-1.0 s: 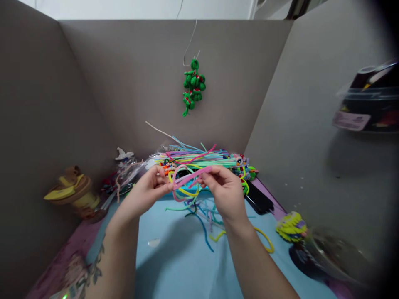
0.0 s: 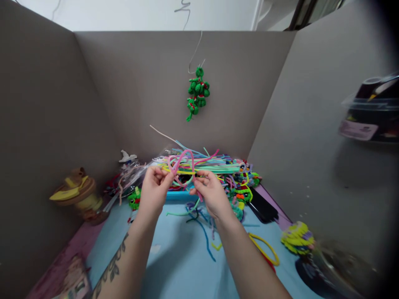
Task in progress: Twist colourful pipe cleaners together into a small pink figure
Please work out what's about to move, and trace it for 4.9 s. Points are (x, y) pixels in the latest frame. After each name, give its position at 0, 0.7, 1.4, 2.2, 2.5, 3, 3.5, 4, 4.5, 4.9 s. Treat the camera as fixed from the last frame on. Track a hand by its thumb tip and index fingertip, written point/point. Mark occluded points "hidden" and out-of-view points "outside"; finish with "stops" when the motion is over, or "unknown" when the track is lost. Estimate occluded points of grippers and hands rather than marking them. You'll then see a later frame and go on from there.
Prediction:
looped pink, yellow and pastel pipe cleaner figure: (182, 170) (179, 175) (188, 176) (190, 177) (184, 175) (187, 180) (189, 180) (190, 178) (192, 180) (193, 182)
left hand: (176, 173)/(163, 175) (174, 172)/(160, 175) (191, 182)/(176, 181) (190, 186)/(180, 184) (184, 177)/(172, 176) (184, 181)/(176, 179) (187, 181)/(176, 179) (192, 185)/(182, 183) (187, 190)/(183, 187) (186, 187)/(185, 182)
right hand: (193, 180)/(198, 175) (194, 191)/(190, 193) (196, 184)/(189, 182) (195, 184)/(192, 191) (199, 188)/(185, 183) (189, 188)/(186, 191) (190, 183)/(189, 185) (192, 181)/(192, 190) (194, 184)/(193, 185) (194, 180)/(194, 187)

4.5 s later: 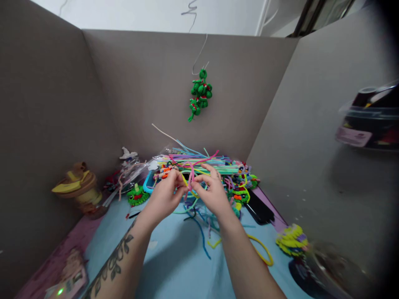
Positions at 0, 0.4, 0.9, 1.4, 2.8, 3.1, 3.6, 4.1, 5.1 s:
looped pink, yellow and pastel pipe cleaner figure: (191, 179) (192, 180) (192, 174) (194, 179) (192, 183) (189, 178) (183, 169) (174, 166) (191, 173)
left hand: (186, 188)/(182, 185) (185, 184)/(184, 179) (192, 182)/(187, 182) (189, 180)/(181, 180) (183, 183)/(175, 182) (180, 179)/(174, 179) (178, 170)/(168, 171) (167, 166)/(157, 165) (188, 178)/(179, 176)
right hand: (192, 182)/(192, 183) (193, 179)/(192, 186) (197, 174)/(195, 181) (211, 172)/(209, 166) (210, 177)/(207, 176) (198, 186)/(197, 188) (195, 181)/(195, 183) (176, 214)/(181, 216) (200, 179)/(197, 181)

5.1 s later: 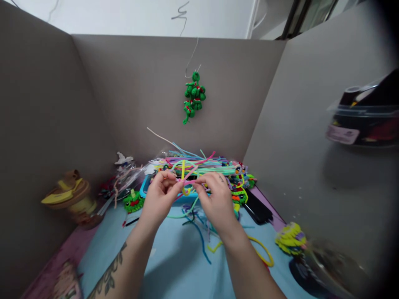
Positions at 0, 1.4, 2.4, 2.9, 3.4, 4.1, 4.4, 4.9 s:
looped pink, yellow and pastel pipe cleaner figure: (188, 177) (188, 180) (180, 177) (183, 182) (203, 192) (189, 179) (189, 176) (187, 174)
left hand: (184, 182)/(175, 181) (190, 189)/(181, 189) (175, 178)/(168, 176) (177, 179)/(170, 180) (198, 207)/(197, 199) (185, 186)/(179, 177) (181, 182)/(176, 177) (187, 183)/(179, 177)
right hand: (196, 183)/(194, 185) (194, 187)/(190, 189) (196, 195)/(190, 199) (191, 193)/(189, 194) (215, 172)/(216, 174) (189, 186)/(190, 189) (194, 181)/(194, 185) (189, 182)/(189, 185)

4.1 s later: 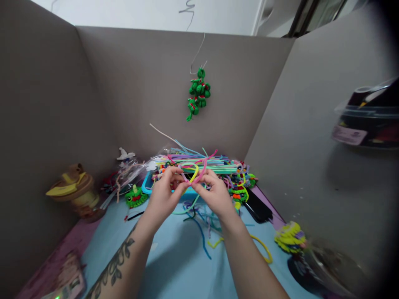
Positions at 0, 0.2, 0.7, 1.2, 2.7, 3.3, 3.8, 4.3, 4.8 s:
looped pink, yellow and pastel pipe cleaner figure: (192, 175) (192, 173) (190, 171) (187, 171) (189, 170) (188, 169) (186, 169) (192, 176) (193, 176)
left hand: (188, 182)/(182, 173) (184, 178)/(179, 173) (190, 179)/(181, 174) (186, 176)/(178, 172) (188, 176)/(173, 169) (187, 177)/(172, 169) (182, 174)/(169, 168) (183, 178)/(173, 174) (184, 177)/(173, 174)

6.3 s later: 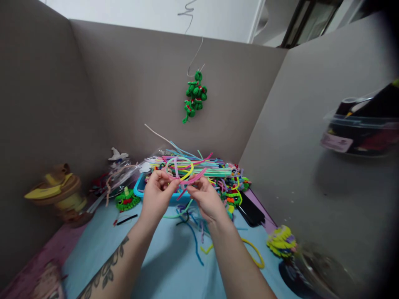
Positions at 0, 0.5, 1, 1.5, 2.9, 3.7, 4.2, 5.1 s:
looped pink, yellow and pastel pipe cleaner figure: (182, 173) (171, 169) (169, 173) (183, 175) (182, 173) (179, 172) (172, 175) (175, 178)
left hand: (180, 180)/(168, 180) (168, 172)/(155, 178) (170, 174)/(157, 180) (184, 182)/(172, 182) (183, 184)/(171, 177) (179, 181)/(166, 176) (169, 174)/(156, 171) (176, 180)/(163, 174)
right hand: (186, 187)/(190, 180) (179, 192)/(182, 189) (190, 187)/(186, 188) (193, 187)/(188, 181) (190, 184)/(187, 183) (193, 185)/(190, 183) (193, 193)/(189, 198) (194, 196)/(192, 203)

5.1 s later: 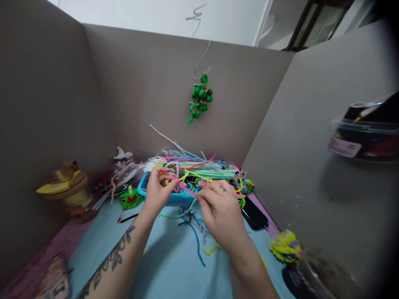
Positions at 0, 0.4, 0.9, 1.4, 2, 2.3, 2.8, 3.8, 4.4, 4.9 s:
looped pink, yellow and pastel pipe cleaner figure: (180, 178) (173, 171) (184, 174) (189, 177) (189, 177) (191, 177) (193, 179) (196, 177) stops
left hand: (180, 180)/(168, 173) (168, 172)/(157, 169) (184, 181)/(177, 178) (187, 183)/(180, 173) (187, 184)/(176, 178) (187, 188)/(179, 183) (188, 187)/(179, 180) (188, 187)/(191, 183) (187, 192)/(197, 190) (187, 189)/(191, 184)
right hand: (198, 195)/(196, 202) (207, 201)/(201, 194) (191, 188)/(187, 184) (193, 191)/(186, 190) (193, 191)/(189, 193) (194, 188)/(193, 189) (194, 185)/(194, 189) (197, 183)/(197, 189) (197, 186)/(199, 194) (200, 184)/(202, 193)

